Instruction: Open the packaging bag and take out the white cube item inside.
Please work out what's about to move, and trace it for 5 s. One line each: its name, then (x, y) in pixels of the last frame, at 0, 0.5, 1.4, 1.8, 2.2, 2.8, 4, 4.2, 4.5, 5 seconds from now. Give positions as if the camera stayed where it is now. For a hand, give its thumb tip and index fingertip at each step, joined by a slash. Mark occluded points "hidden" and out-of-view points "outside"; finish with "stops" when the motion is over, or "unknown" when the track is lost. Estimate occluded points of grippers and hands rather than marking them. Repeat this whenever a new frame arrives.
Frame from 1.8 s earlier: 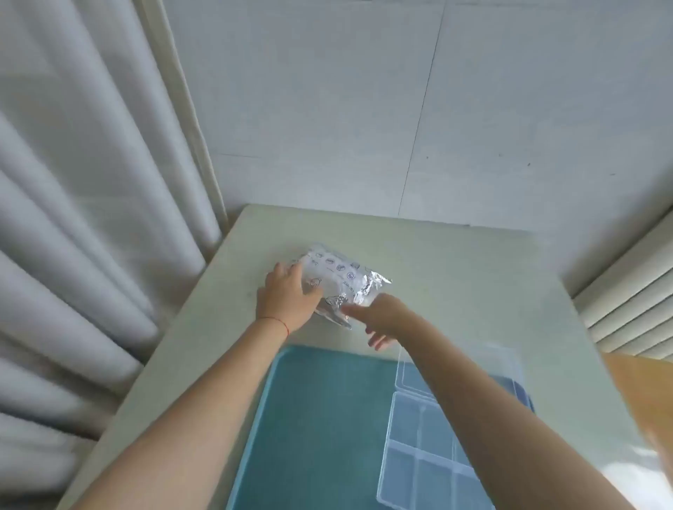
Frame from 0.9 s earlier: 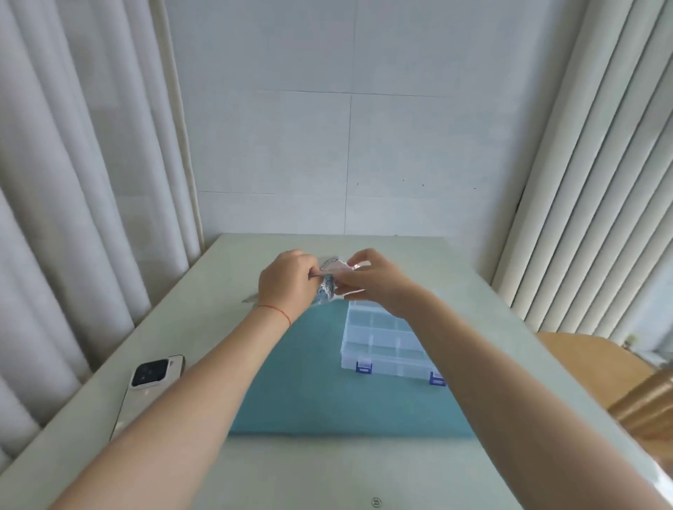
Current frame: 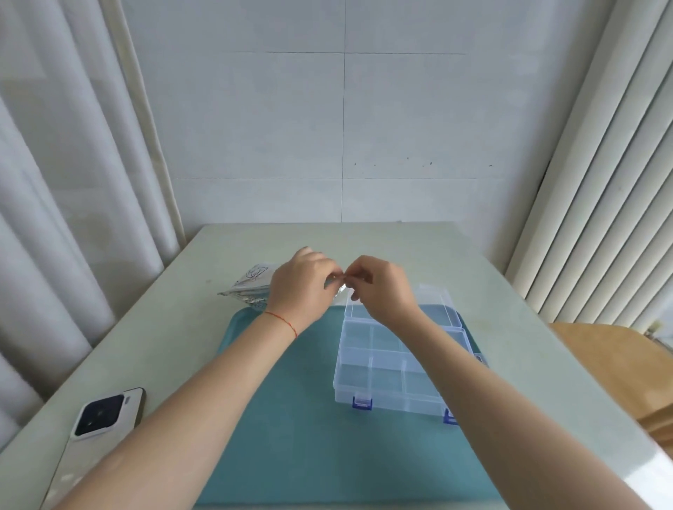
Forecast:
silver printed foil bag: (276, 286) (304, 287) (305, 294) (303, 284) (296, 282) (292, 284) (252, 327) (253, 325) (249, 323) (244, 307)
stack of white square pads: hidden hidden hidden hidden hidden hidden (313, 336) (313, 332) (310, 314) (303, 295)
left hand: (342, 275)/(339, 279) (287, 285)/(285, 290) (268, 302)/(275, 303) (295, 304)/(278, 299) (265, 269)/(268, 276) (278, 272)/(277, 279) (285, 320)/(291, 293) (297, 315)/(292, 294) (288, 320)/(289, 297) (283, 314)/(287, 287)
right hand: (349, 279)/(349, 282) (352, 279)/(352, 278) (362, 285)/(358, 284) (353, 274)/(352, 277) (333, 274)/(336, 265) (290, 300)/(293, 291) (295, 310)/(307, 319) (305, 311)/(314, 319) (321, 309)/(323, 315) (322, 302)/(320, 308)

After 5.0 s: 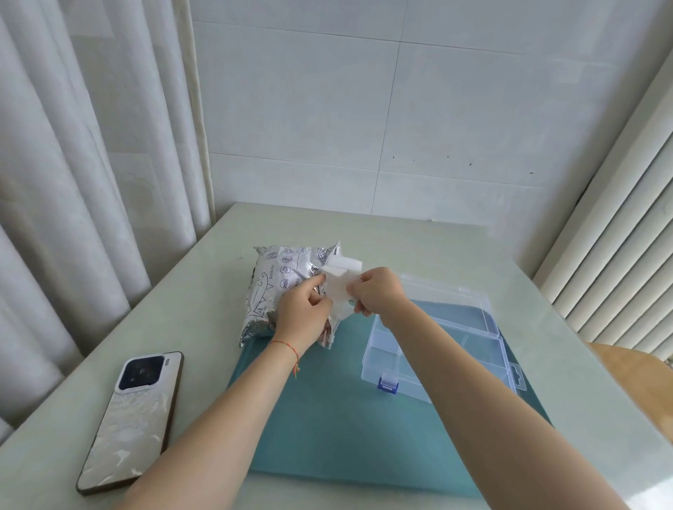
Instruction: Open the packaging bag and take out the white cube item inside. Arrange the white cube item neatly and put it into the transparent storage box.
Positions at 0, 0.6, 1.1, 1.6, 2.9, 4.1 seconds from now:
silver printed foil bag: (284, 286) (288, 294) (293, 304) (304, 304) stops
stack of white square pads: (341, 282) (353, 303) (402, 320) (409, 318) (401, 308) (401, 304)
white square pad: hidden hidden hidden (427, 338) (425, 377) (425, 377)
left hand: (321, 298)/(325, 272) (328, 291)/(338, 269) (346, 296)/(351, 294) (389, 313)/(392, 316) (391, 289)/(413, 299) (397, 295)/(411, 301)
right hand: (359, 291)/(357, 296) (363, 300)/(368, 307) (410, 315)/(416, 329) (429, 319)/(428, 325) (414, 305)/(419, 305) (431, 296)/(428, 295)

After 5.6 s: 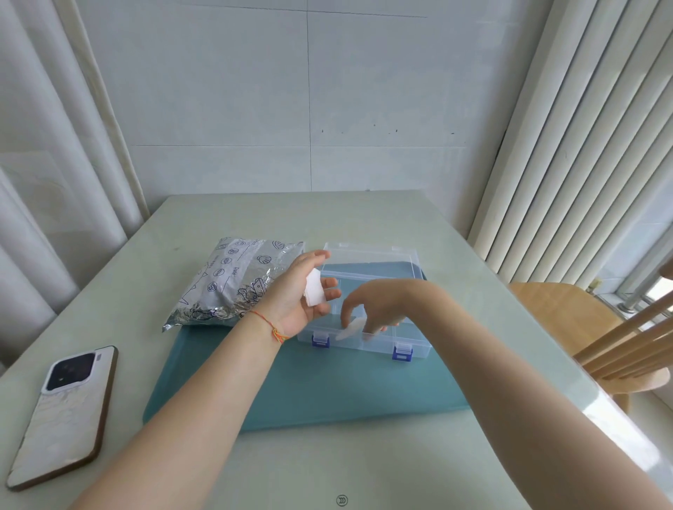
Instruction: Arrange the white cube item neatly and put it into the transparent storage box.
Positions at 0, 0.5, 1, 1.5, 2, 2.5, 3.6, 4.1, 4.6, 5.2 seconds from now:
stack of white square pads: (313, 287) (317, 280) (324, 282) (329, 277) (321, 278) (327, 276) (341, 261) (368, 277) (339, 295) (337, 299)
white square pad: (351, 329) (335, 261) hidden hidden hidden hidden hidden hidden hidden hidden
left hand: (328, 258)/(333, 256) (308, 235)/(344, 257) (324, 231)/(346, 269) (328, 226)/(358, 263) (314, 230)/(352, 266) (321, 226)/(353, 262) (338, 241)/(350, 266) (336, 293)/(342, 284) (319, 278)/(330, 256) (328, 269)/(335, 274)
right hand: (361, 331)/(342, 326) (342, 260)/(346, 264) (325, 263)/(336, 254) (337, 253)/(331, 255) (359, 214)/(353, 215) (324, 251)/(322, 251) (357, 260)/(352, 266) (381, 266)/(376, 267) (346, 285)/(347, 277) (356, 280)/(350, 287)

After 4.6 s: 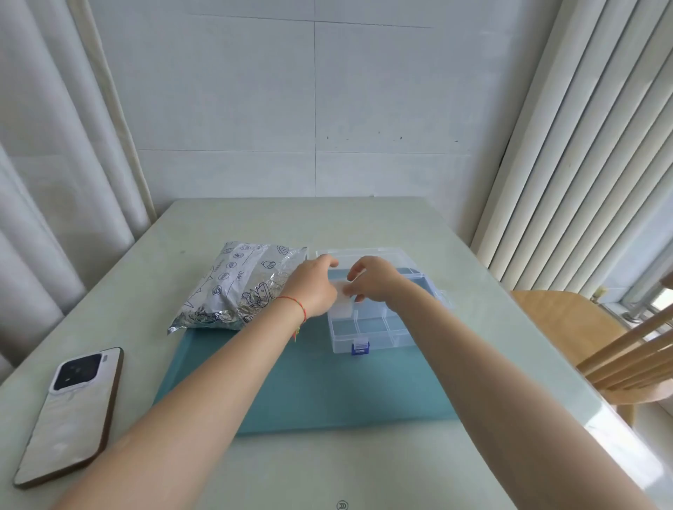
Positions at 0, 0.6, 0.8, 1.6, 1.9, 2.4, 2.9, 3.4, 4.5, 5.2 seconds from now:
stack of white square pads: hidden hidden hidden hidden (289, 291) (300, 261) (283, 250) (283, 261) (308, 254) (327, 248)
left hand: (322, 283)/(334, 261) (331, 274)/(338, 279) (337, 262)/(337, 278) (278, 278)/(272, 280) (270, 280)/(267, 285) (312, 264)/(306, 252) (273, 254)/(275, 250) (273, 266)/(277, 263) (299, 252)/(300, 249) (319, 237)/(338, 246)
right hand: (349, 290)/(350, 282) (359, 285)/(353, 292) (356, 291)/(353, 294) (294, 310)/(316, 294) (284, 317)/(305, 301) (309, 261)/(305, 247) (316, 267)/(312, 265) (310, 289)/(315, 286) (319, 245)/(302, 225) (339, 240)/(328, 218)

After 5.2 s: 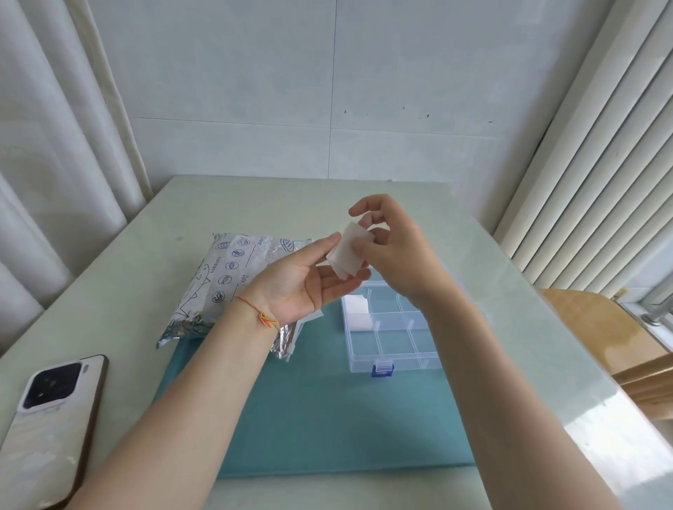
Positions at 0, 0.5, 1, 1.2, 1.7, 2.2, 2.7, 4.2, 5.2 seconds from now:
silver printed foil bag: (237, 286) (237, 286) (237, 286) (237, 286) (237, 286) (237, 286) (237, 286) (253, 296) (247, 288)
stack of white square pads: (349, 250) (341, 254) (335, 250) (337, 252) (329, 250) (292, 244) (288, 257) (273, 252) (256, 249)
left hand: (341, 238)/(361, 247) (336, 240)/(356, 243) (333, 237)/(348, 240) (335, 238)/(349, 239) (331, 234)/(342, 242) (292, 230)/(306, 239) (286, 243)/(298, 251) (265, 253)/(265, 236) (253, 257)/(243, 280)
right hand: (364, 242)/(353, 215) (357, 242)/(358, 234) (321, 256)/(342, 247) (322, 267)/(344, 255) (321, 247)/(338, 235) (315, 312)/(306, 291) (328, 272)/(322, 278) (309, 286)/(314, 290) (277, 276)/(289, 294)

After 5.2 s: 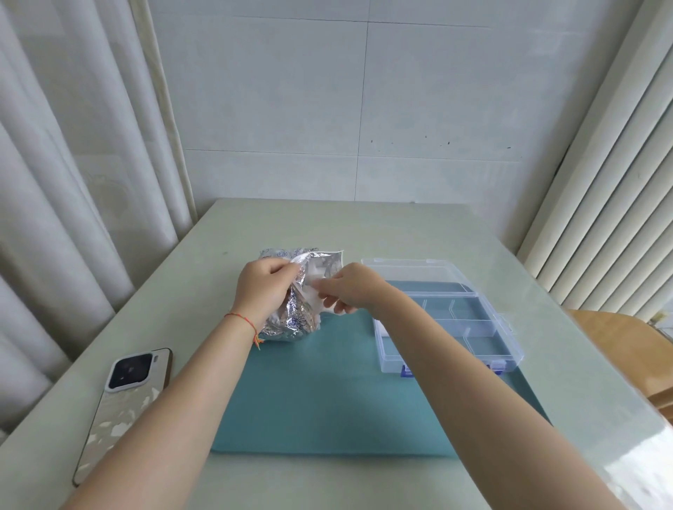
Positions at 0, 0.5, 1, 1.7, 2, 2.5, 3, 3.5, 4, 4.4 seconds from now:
silver printed foil bag: (290, 294) (293, 297) (293, 297) (278, 299) (278, 299) (282, 300) (277, 296) stops
stack of white square pads: (299, 261) hidden hidden hidden hidden (300, 253) (356, 271) (366, 287) (352, 282) (362, 266)
left hand: (296, 267)/(287, 287) (305, 268)/(303, 279) (303, 271)/(307, 280) (322, 291)/(313, 267) (319, 292)/(313, 270) (301, 265)/(320, 266) (349, 278)/(351, 263) (353, 293)/(369, 285) (347, 294)/(347, 278) (361, 275)/(363, 273)
right hand: (315, 285)/(325, 301) (320, 286)/(332, 285) (344, 266)/(349, 273) (346, 262)/(354, 267) (339, 273)/(346, 272) (378, 262)/(379, 258) (378, 263)/(373, 255) (382, 276)/(372, 267) (387, 268)/(387, 257) (379, 266)/(389, 265)

